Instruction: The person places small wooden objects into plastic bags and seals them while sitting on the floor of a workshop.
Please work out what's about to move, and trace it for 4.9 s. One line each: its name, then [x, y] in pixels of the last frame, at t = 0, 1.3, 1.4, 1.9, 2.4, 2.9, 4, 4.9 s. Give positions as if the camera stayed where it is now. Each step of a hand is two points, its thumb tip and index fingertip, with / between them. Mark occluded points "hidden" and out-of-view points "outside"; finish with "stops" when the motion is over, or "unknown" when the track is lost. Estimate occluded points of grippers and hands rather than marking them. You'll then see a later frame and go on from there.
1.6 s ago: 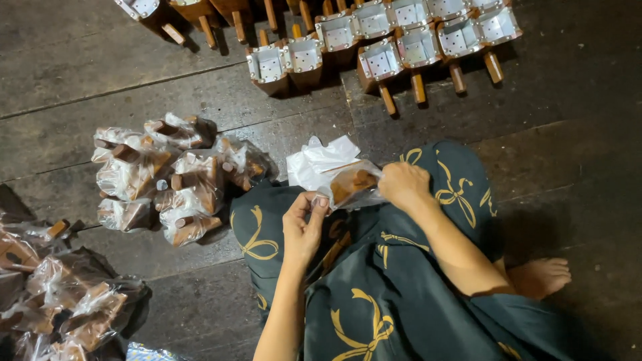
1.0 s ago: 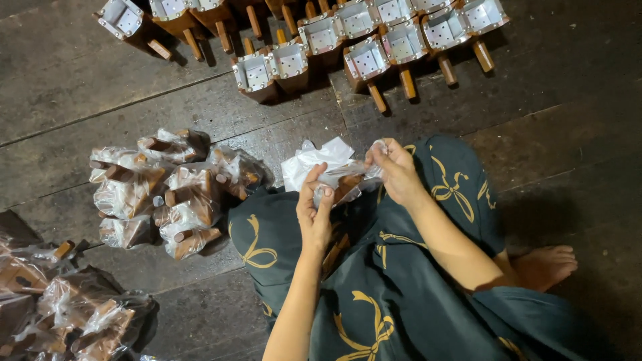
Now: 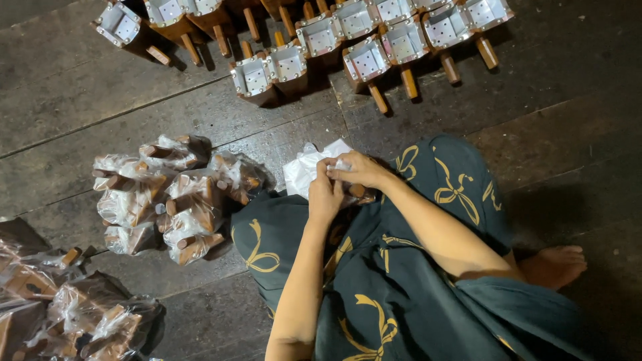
wooden piece in clear plastic bag: [351, 189] [342, 190] [341, 191] [340, 191] [337, 186] [342, 188] stops
left hand: [338, 179]/[335, 166] [326, 182]/[324, 166] [329, 180]/[328, 165] [317, 182]/[318, 182] [301, 194]/[304, 192] [322, 177]/[326, 179] [331, 179]/[321, 156] [328, 175]/[325, 168]
right hand: [328, 175]/[333, 169] [346, 177]/[337, 176] [344, 178]/[335, 178] [348, 170]/[345, 169] [370, 172]/[371, 175] [346, 159]/[345, 161] [338, 163]/[332, 156] [342, 172]/[342, 168]

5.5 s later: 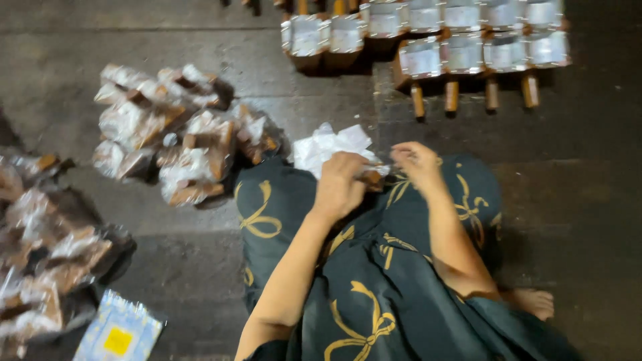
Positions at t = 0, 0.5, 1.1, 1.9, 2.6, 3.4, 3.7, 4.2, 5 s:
wooden piece in clear plastic bag: [368, 175] [337, 177] [196, 223] [212, 227] stops
stack of whitish plastic bags: [326, 148] [326, 148] [326, 148] [326, 148] [351, 157] [368, 176] [376, 183] [359, 180] [363, 187]
left hand: [358, 179]/[370, 167] [326, 192]/[318, 174] [187, 241]/[178, 233] [214, 231]/[184, 226] [312, 209]/[306, 196] [389, 214]/[379, 165] [366, 195]/[369, 184] [360, 184]/[369, 179] [381, 196]/[371, 168]
right hand: [393, 152]/[395, 146] [390, 149]/[392, 145] [348, 162]/[375, 140] [378, 156]/[379, 158] [377, 170]/[387, 160] [379, 195]/[392, 179] [417, 174]/[438, 173] [384, 174]/[386, 158] [376, 178]/[384, 179]

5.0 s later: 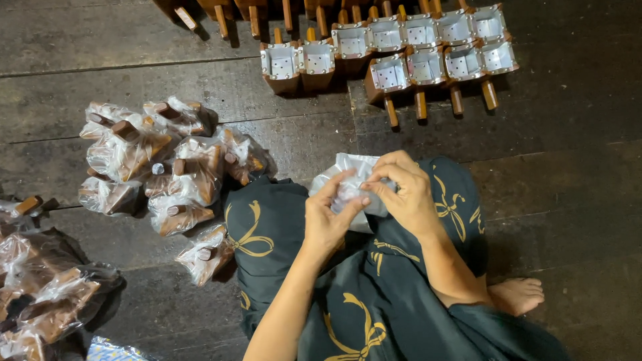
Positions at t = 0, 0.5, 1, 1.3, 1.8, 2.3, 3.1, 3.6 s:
stack of whitish plastic bags: [350, 187] [363, 195] [365, 206] stops
single clear plastic bag: hidden [421, 177] [355, 176] [414, 160] [388, 171] [412, 173] [363, 175] [347, 185]
left hand: [368, 198]/[356, 173] [348, 221]/[344, 227] [382, 212]/[363, 153] [343, 205]/[339, 198] [382, 212]/[378, 177] [340, 202]/[343, 199] [272, 195]/[319, 188] [317, 184]/[324, 209]
right hand: [361, 182]/[369, 182] [508, 163]/[506, 167] [363, 188]/[361, 170] [480, 127]/[501, 119] [400, 154]/[412, 137] [480, 136]/[497, 129] [413, 144]/[420, 136] [388, 157]/[388, 146]

